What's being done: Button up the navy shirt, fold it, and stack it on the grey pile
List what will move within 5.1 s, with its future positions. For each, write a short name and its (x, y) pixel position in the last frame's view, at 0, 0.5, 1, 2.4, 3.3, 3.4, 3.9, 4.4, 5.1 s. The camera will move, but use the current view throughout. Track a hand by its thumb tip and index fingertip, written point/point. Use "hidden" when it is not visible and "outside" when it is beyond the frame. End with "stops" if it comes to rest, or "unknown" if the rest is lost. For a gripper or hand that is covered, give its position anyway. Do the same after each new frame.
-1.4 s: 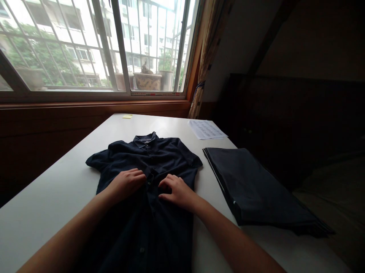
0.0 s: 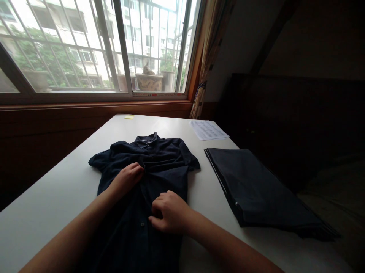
left hand: (141, 173)/(143, 174) (144, 175)/(146, 174) (145, 194)/(145, 196) (150, 190)/(156, 184) (152, 190)/(155, 187) (152, 189)/(155, 187) (151, 190)/(154, 186) (152, 190)/(155, 190) (152, 185)/(155, 188)
right hand: (150, 222)/(156, 217) (170, 191)/(173, 194) (178, 183)/(181, 185) (161, 197)/(160, 186) (161, 196)/(161, 188) (161, 196)/(160, 188) (161, 198)/(160, 188) (161, 197)/(159, 189) (161, 193)/(160, 190)

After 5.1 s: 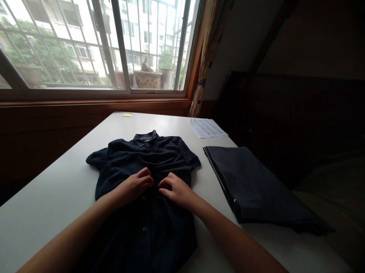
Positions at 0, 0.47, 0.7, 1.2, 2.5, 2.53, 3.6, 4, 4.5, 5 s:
left hand: (151, 183)/(154, 186) (151, 183)/(154, 184) (151, 183)/(153, 185) (145, 190)/(146, 189) (150, 196)/(149, 198) (150, 195)/(149, 198) (151, 197)/(150, 199) (150, 194)/(152, 193) (149, 196)/(147, 194) (150, 193)/(146, 200)
right hand: (160, 191)/(159, 188) (158, 191)/(157, 189) (158, 191)/(156, 189) (157, 190)/(156, 189) (157, 190)/(156, 189) (157, 190)/(156, 189) (156, 193)/(154, 194) (155, 192)/(155, 198) (155, 194)/(153, 197) (156, 194)/(153, 194)

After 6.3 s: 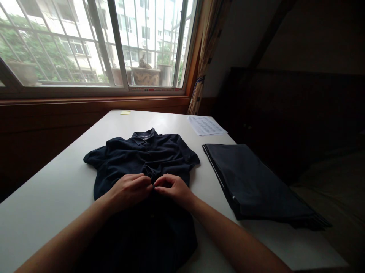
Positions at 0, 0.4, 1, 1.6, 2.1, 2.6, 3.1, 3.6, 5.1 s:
right hand: (155, 190)/(154, 186) (155, 190)/(154, 186) (156, 190)/(156, 187) (156, 186)/(157, 187) (155, 189)/(156, 188) (156, 190)/(159, 190) (157, 189)/(159, 190) (159, 188)/(160, 187) (167, 180)/(165, 176)

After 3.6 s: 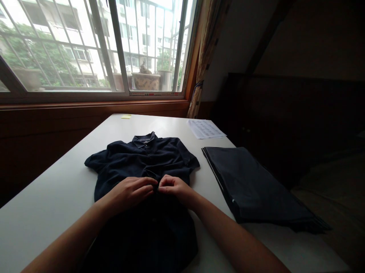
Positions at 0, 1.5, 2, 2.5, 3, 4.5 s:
left hand: (149, 193)/(154, 191) (145, 194)/(147, 195) (145, 196)/(148, 198) (144, 193)/(148, 195) (148, 193)/(154, 193) (152, 195)/(154, 197)
right hand: (159, 191)/(161, 191) (168, 183)/(165, 179) (167, 184)/(163, 182) (166, 185)/(163, 181) (167, 181)/(163, 182) (163, 186)/(165, 192)

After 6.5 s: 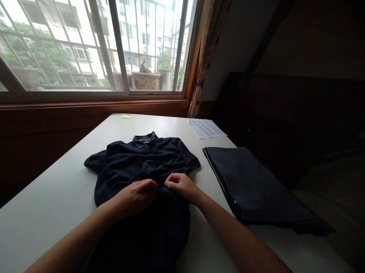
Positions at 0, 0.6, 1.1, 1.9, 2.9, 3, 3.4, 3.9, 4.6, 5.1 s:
left hand: (155, 199)/(157, 204) (153, 197)/(156, 197) (153, 194)/(156, 194) (153, 195)/(156, 197) (152, 195)/(156, 194) (152, 194)/(155, 195) (152, 195)/(153, 191) (151, 194)/(153, 192) (152, 193)/(155, 192) (154, 195)/(156, 190)
right hand: (165, 184)/(167, 187) (165, 204)/(160, 188) (164, 203)/(161, 191) (165, 194)/(166, 193) (162, 187)/(161, 184) (161, 187)/(161, 185) (160, 192)/(159, 191) (160, 191)/(158, 191) (162, 186)/(165, 198) (162, 188)/(157, 192)

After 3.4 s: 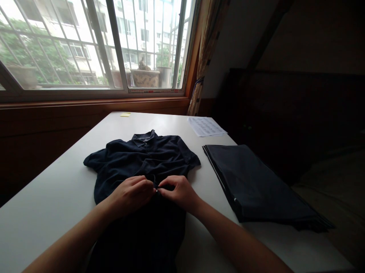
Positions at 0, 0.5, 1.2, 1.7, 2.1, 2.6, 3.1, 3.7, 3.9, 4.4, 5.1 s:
left hand: (151, 193)/(152, 190) (151, 192)/(152, 190) (151, 191)/(154, 190) (154, 193)/(156, 188) (153, 191)/(155, 192) (154, 195)/(152, 199) (156, 201)/(159, 201) (153, 195)/(151, 200) (153, 193)/(150, 199) (149, 186)/(154, 181) (99, 160)/(90, 157)
right hand: (159, 190)/(158, 189) (159, 189)/(158, 189) (162, 184)/(165, 196) (161, 186)/(157, 191) (160, 188)/(158, 192) (158, 194)/(158, 193) (163, 201)/(163, 199) (164, 197)/(165, 195) (163, 203)/(163, 195) (173, 222)/(165, 207) (189, 161)/(194, 152)

